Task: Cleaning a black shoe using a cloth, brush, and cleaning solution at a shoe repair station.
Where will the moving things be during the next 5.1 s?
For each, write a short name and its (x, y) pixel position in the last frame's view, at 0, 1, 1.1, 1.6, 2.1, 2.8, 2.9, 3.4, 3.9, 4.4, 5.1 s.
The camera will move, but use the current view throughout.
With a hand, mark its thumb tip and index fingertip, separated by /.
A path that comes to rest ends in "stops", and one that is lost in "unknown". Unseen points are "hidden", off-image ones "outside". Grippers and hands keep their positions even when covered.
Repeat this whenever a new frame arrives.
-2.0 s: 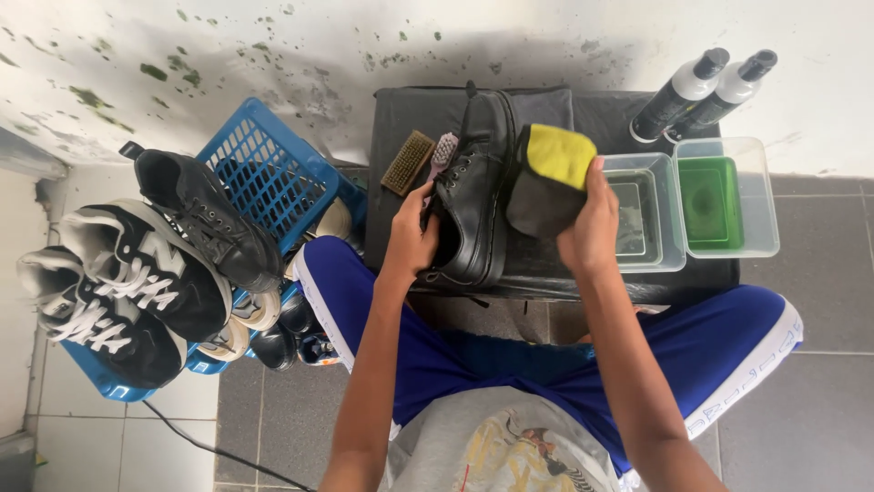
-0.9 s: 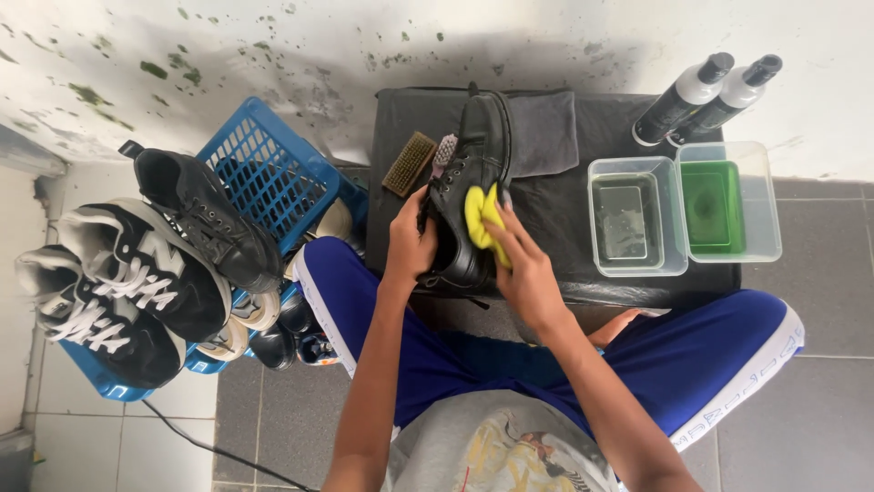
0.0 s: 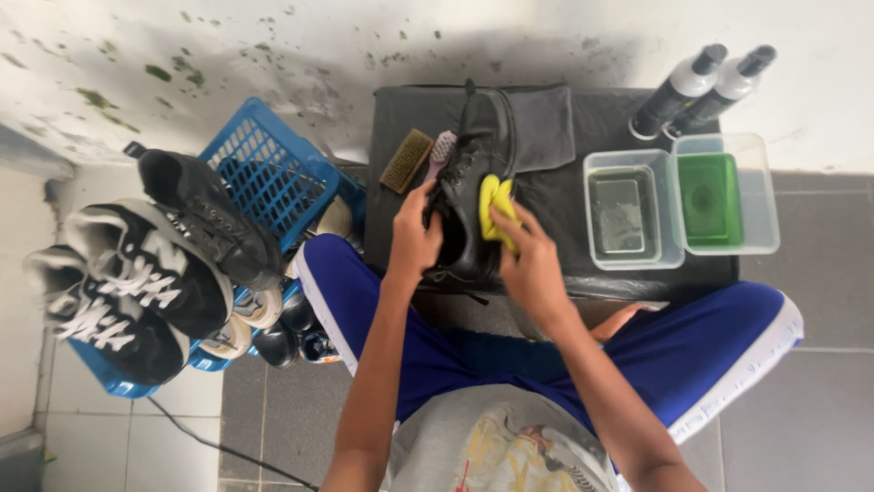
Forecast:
black leather lace-up shoe: (471, 184) (497, 189) (494, 194) (485, 197) (486, 179) (491, 189) (494, 190) (496, 189) (495, 184) (474, 180) (490, 186)
small yellow cloth with dark backing: (497, 210) (503, 97) (487, 115) (442, 153) (446, 219) (497, 109) (499, 124) (487, 118) (519, 112) (501, 217) (557, 251)
left hand: (435, 207)/(433, 177) (479, 222)/(473, 206) (477, 220)/(469, 208) (464, 219)/(426, 212) (481, 208)/(412, 204) (470, 209)/(469, 188) (476, 210)/(473, 189) (478, 209)/(475, 188) (470, 206)/(469, 187) (442, 208)/(438, 191) (472, 213)/(455, 170)
right hand: (510, 243)/(490, 206) (529, 121)/(502, 97) (499, 132)/(488, 120) (468, 156)/(458, 167) (475, 212)/(447, 225) (519, 125)/(492, 112) (517, 145)/(488, 140) (510, 131)/(475, 128) (544, 131)/(516, 100) (513, 245)/(496, 210) (563, 272)/(561, 235)

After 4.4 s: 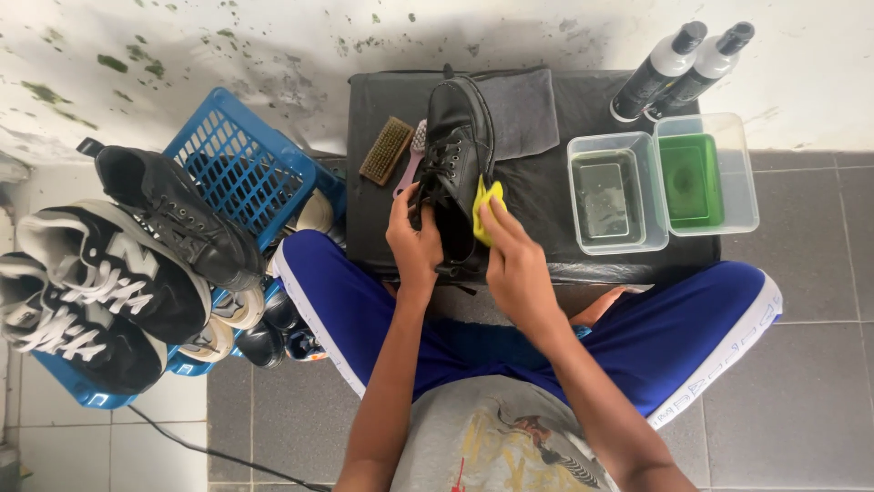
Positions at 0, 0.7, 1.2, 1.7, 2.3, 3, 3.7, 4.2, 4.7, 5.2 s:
black leather lace-up shoe: (456, 171) (474, 177) (465, 173) (393, 194) (509, 221) (506, 195) (470, 204) (456, 209) (482, 231) (479, 231)
small yellow cloth with dark backing: (486, 210) (545, 243) (514, 284) (471, 189) (447, 165) (447, 165) (447, 165) (447, 165) hidden hidden
gray cloth with yellow lining: (522, 113) (522, 113) (522, 113) (522, 113) (522, 113) (522, 113) (522, 113) (486, 50) (417, 148) (443, 162)
left hand: (425, 201)/(420, 184) (456, 205)/(436, 161) (427, 203)/(426, 177) (363, 231)/(380, 234) (473, 248)/(475, 226) (450, 179)/(468, 161) (403, 161)/(450, 146) (384, 165)/(442, 147) (385, 147)/(434, 137) (410, 148)/(445, 144)
right hand: (499, 237)/(481, 202) (551, 263)/(548, 225) (522, 303)/(514, 264) (479, 193)/(500, 160) (509, 232)/(516, 220) (478, 236)/(554, 194) (510, 115)/(553, 107) (503, 69)/(503, 47) (417, 203)/(397, 120) (438, 199)/(413, 167)

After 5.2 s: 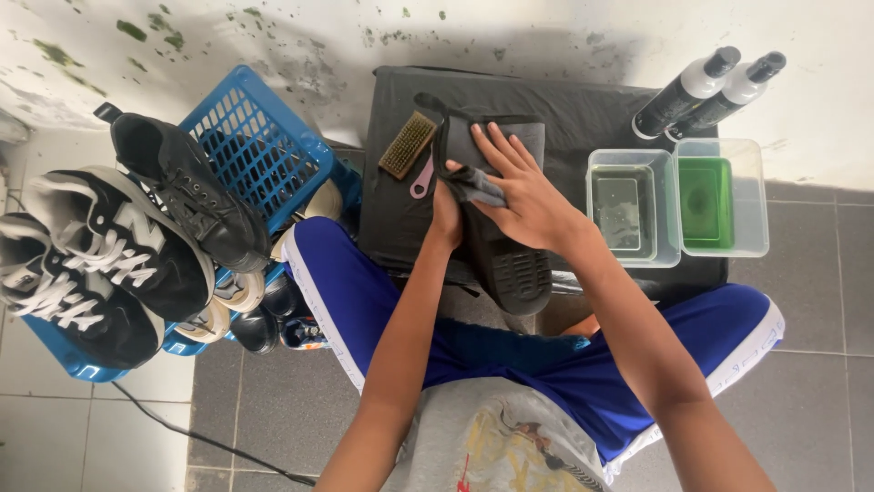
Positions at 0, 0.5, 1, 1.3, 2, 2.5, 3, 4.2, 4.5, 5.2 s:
black leather lace-up shoe: (497, 232) (487, 199) (497, 219) (506, 240) (500, 194) (527, 147) (511, 164) (506, 185) (512, 168) (504, 174)
gray cloth with yellow lining: (488, 157) (471, 260) (522, 102) (510, 168) (498, 280) (519, 219) (510, 282) (511, 173) (486, 252) (509, 91)
left hand: (439, 143)/(471, 142) (452, 146)/(473, 146) (449, 140)/(481, 149) (463, 147)/(483, 164) (449, 145)/(479, 143) (489, 123)/(531, 130) (480, 131)/(489, 128) (481, 146)/(502, 145) (483, 131)/(494, 134) (474, 138)/(500, 134)
right hand: (469, 195)/(447, 161) (485, 293)/(447, 284) (534, 134)/(554, 103) (494, 208)/(475, 172) (482, 325)/(457, 290) (505, 269)/(482, 238) (561, 283)/(500, 262) (487, 209)/(466, 184) (479, 302)/(446, 275) (505, 109)/(502, 72)

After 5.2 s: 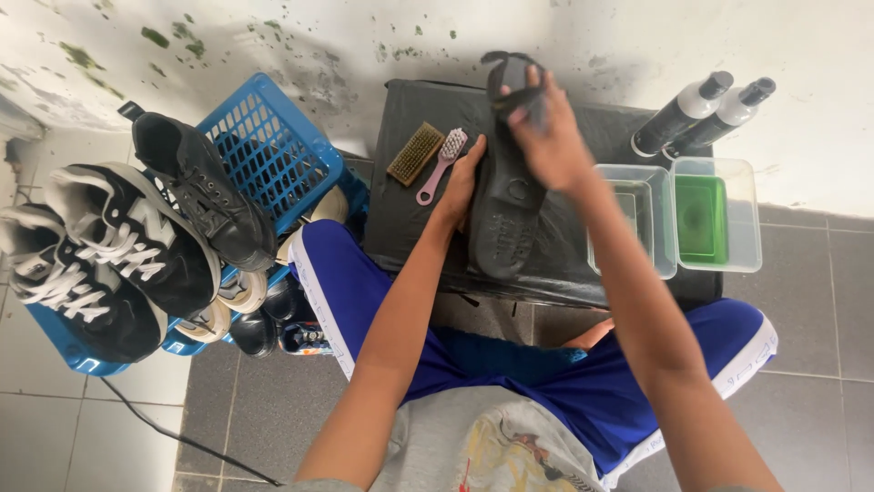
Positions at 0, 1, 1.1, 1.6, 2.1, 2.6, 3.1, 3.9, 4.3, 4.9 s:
black leather lace-up shoe: (509, 175) (509, 177) (511, 179) (501, 190) (513, 170) (501, 175) (500, 203) (507, 179) (496, 208) (512, 177)
gray cloth with yellow lining: (519, 89) (465, 295) (502, 271) (527, 116) (483, 252) (617, 121) (527, 142) (604, 127) (527, 135) (495, 283)
left hand: (483, 139)/(506, 138) (477, 132)/(496, 135) (480, 130)/(499, 134) (484, 126)/(503, 129) (479, 122)/(510, 126) (474, 129)/(509, 135) (479, 141)/(513, 115) (488, 126)/(490, 123) (489, 137)/(514, 138) (478, 134)/(500, 139)
right hand: (513, 111)/(511, 78) (497, 323)/(455, 315) (555, 283)/(523, 261) (501, 140)/(495, 103) (461, 316)/(442, 279) (655, 114)/(668, 118) (495, 190)/(488, 163) (650, 112)/(649, 119) (499, 176)/(483, 144) (531, 284)/(528, 320)

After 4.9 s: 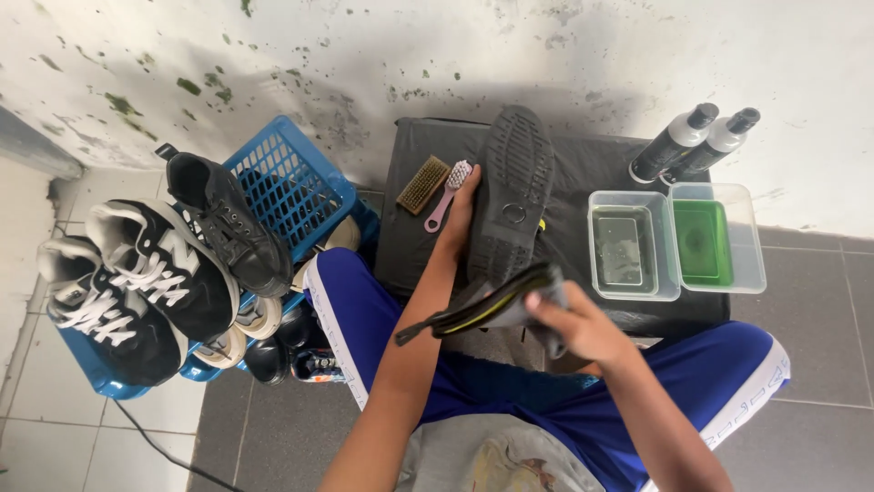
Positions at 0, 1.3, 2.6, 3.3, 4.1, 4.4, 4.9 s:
black leather lace-up shoe: (511, 205) (501, 210) (510, 192) (497, 230) (505, 202) (513, 206) (521, 174)
gray cloth with yellow lining: (494, 303) (514, 126) (523, 275) (521, 163) (593, 211) (528, 110) (492, 241)
right hand: (528, 303)/(527, 338) (490, 166)/(483, 122) (569, 316)/(555, 285) (504, 209)/(496, 159) (639, 270)/(641, 209) (534, 131)/(543, 91) (484, 299)/(456, 255)

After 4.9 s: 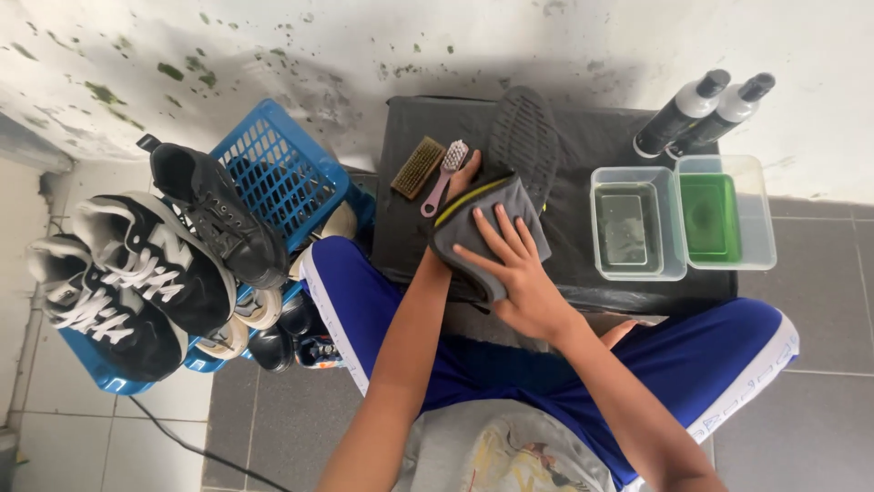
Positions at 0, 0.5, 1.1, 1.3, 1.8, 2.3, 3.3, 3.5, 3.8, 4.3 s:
black leather lace-up shoe: (520, 156) (504, 147) (501, 212) (509, 135) (509, 178) (495, 215) (495, 233) (504, 224) (504, 219) (506, 186)
gray cloth with yellow lining: (489, 232) (545, 228) (517, 132) (496, 199) (495, 298) (490, 149) (495, 156) (493, 160) (520, 150) (549, 55)
left hand: (479, 138)/(505, 150) (478, 142)/(490, 141) (492, 150)/(505, 145) (489, 141)/(500, 144) (486, 143)/(500, 143) (475, 152)/(481, 142) (483, 177)/(490, 174) (485, 170)/(492, 165) (479, 165)/(490, 159) (479, 158)/(489, 156)
right hand: (482, 294)/(451, 249) (623, 200)/(591, 186) (511, 176)/(491, 127) (506, 264)/(465, 209) (527, 263)/(537, 300) (466, 200)/(493, 175) (488, 198)/(505, 203) (536, 175)/(537, 180) (607, 106)/(608, 104) outside

